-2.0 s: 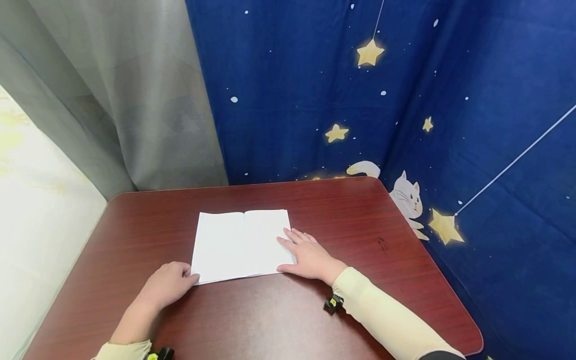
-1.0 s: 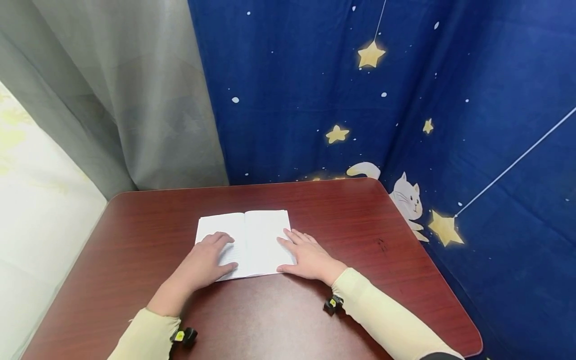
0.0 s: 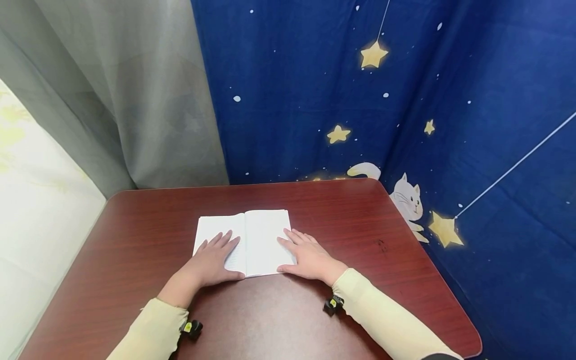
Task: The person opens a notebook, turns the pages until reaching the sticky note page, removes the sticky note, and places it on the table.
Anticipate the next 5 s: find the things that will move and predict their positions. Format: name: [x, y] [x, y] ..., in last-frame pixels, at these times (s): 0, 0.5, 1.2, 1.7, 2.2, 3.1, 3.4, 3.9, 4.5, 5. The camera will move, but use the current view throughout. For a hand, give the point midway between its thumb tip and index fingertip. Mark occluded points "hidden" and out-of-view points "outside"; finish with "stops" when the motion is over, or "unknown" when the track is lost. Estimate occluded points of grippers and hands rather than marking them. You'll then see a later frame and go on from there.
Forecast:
right hand: [272, 254] [269, 255] [269, 262] [269, 264] [271, 266] [278, 264] [276, 263] [275, 261] [273, 258] [268, 254]

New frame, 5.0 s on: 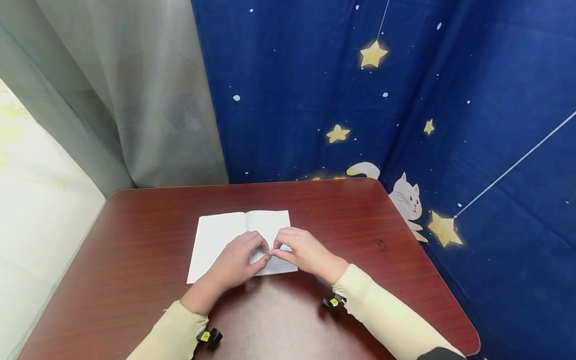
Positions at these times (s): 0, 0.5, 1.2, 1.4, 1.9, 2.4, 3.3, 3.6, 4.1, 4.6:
left hand: [263, 256] [259, 255] [242, 253] [238, 253] [226, 253] [205, 258] [178, 272] [177, 277] [177, 281] [180, 282]
right hand: [268, 253] [271, 235] [274, 249] [273, 250] unknown

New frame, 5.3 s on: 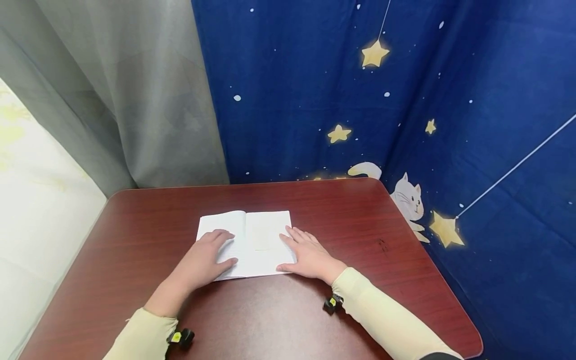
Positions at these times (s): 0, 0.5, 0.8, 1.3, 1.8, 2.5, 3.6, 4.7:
pale green sticky note: [266, 239] [266, 239] [266, 239] [266, 239] [266, 239] [264, 238] [304, 199] hidden

